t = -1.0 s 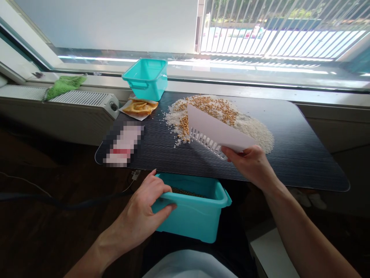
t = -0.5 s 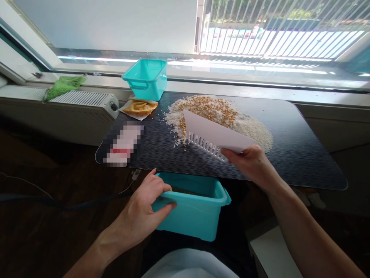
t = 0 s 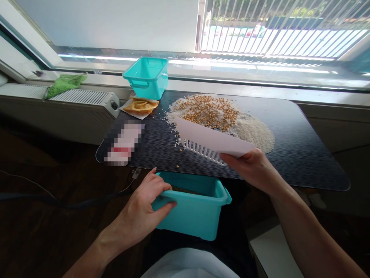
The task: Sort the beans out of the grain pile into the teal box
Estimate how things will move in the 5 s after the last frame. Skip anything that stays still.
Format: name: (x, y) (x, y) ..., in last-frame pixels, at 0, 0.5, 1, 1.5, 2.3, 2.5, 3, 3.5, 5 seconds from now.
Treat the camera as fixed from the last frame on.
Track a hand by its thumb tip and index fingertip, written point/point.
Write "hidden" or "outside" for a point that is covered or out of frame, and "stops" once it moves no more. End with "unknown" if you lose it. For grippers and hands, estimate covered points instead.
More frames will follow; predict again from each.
white slotted plastic scraper: (209, 141) (186, 155) (217, 132) (207, 132) (196, 129) (204, 130) (195, 140) (183, 159) (222, 139)
teal plastic box with beans: (188, 205) (177, 200) (184, 204) (185, 204) (182, 201) (182, 202) (177, 200) (163, 195) (205, 213)
left hand: (170, 198)/(172, 193) (160, 195)/(160, 189) (165, 198)/(168, 195) (166, 199)/(169, 195) (165, 195)/(167, 192) (164, 194)/(166, 191) (160, 194)/(160, 189) (149, 192)/(148, 188) (183, 204)/(187, 202)
right hand: (222, 156)/(216, 150) (202, 164)/(194, 158) (222, 148)/(222, 154) (217, 146)/(216, 149) (209, 138)/(208, 139) (217, 142)/(214, 141) (210, 149)/(206, 149) (200, 165)/(195, 162) (234, 153)/(228, 155)

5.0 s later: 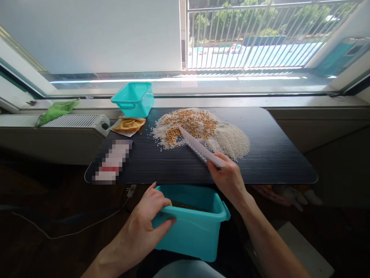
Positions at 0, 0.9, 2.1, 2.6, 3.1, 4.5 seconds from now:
white slotted plastic scraper: (201, 148) (214, 143) (192, 175) (196, 161) (204, 149) (214, 146)
teal plastic box with beans: (188, 221) (190, 219) (174, 216) (170, 215) (176, 216) (182, 219)
left hand: (168, 214)/(171, 212) (171, 210)/(174, 207) (158, 208)/(157, 202) (154, 207)/(154, 201) (159, 208)/(160, 204) (164, 210)/(166, 206)
right hand: (212, 160)/(207, 162) (221, 155)/(220, 155) (207, 179)/(205, 180) (207, 170)/(204, 165) (213, 159)/(210, 155) (222, 156)/(222, 157)

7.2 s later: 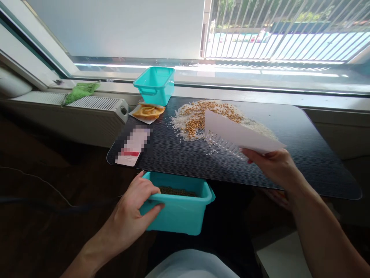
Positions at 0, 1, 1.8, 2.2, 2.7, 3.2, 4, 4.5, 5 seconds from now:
white slotted plastic scraper: (237, 136) (241, 143) (202, 148) (198, 160) (220, 134) (225, 135) (211, 167) (220, 171) (215, 135)
teal plastic box with beans: (176, 203) (201, 214) (172, 198) (174, 200) (186, 205) stops
left hand: (157, 199)/(158, 195) (182, 204)/(185, 202) (158, 194)/(158, 190) (162, 196)/(161, 191) (170, 198)/(171, 194) stops
right hand: (239, 154)/(241, 158) (248, 157)/(252, 166) (213, 160)/(209, 158) (215, 165)/(213, 165) (230, 144)/(230, 145) (236, 146)/(236, 148) (228, 173)/(224, 172) (233, 182)/(230, 181) (223, 148)/(221, 149)

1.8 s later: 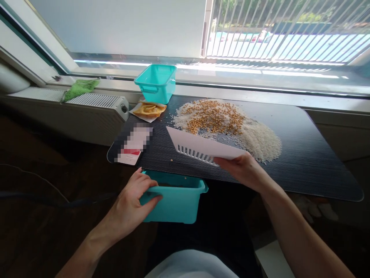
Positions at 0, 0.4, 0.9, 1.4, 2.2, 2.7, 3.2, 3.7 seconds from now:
white slotted plastic scraper: (202, 148) (198, 160) (221, 133) (226, 134) (211, 167) (221, 171) (216, 134) (206, 137)
teal plastic box with beans: (172, 198) (174, 200) (186, 205) stops
left hand: (158, 194)/(158, 189) (162, 196)/(161, 190) (170, 197)/(171, 193) stops
right hand: (213, 160)/(209, 158) (215, 165)/(213, 164) (231, 144)/(231, 145) (236, 146)/(236, 148) (228, 173)/(225, 172) (234, 182)/(230, 180) (223, 148)/(221, 149) (218, 149)/(215, 146)

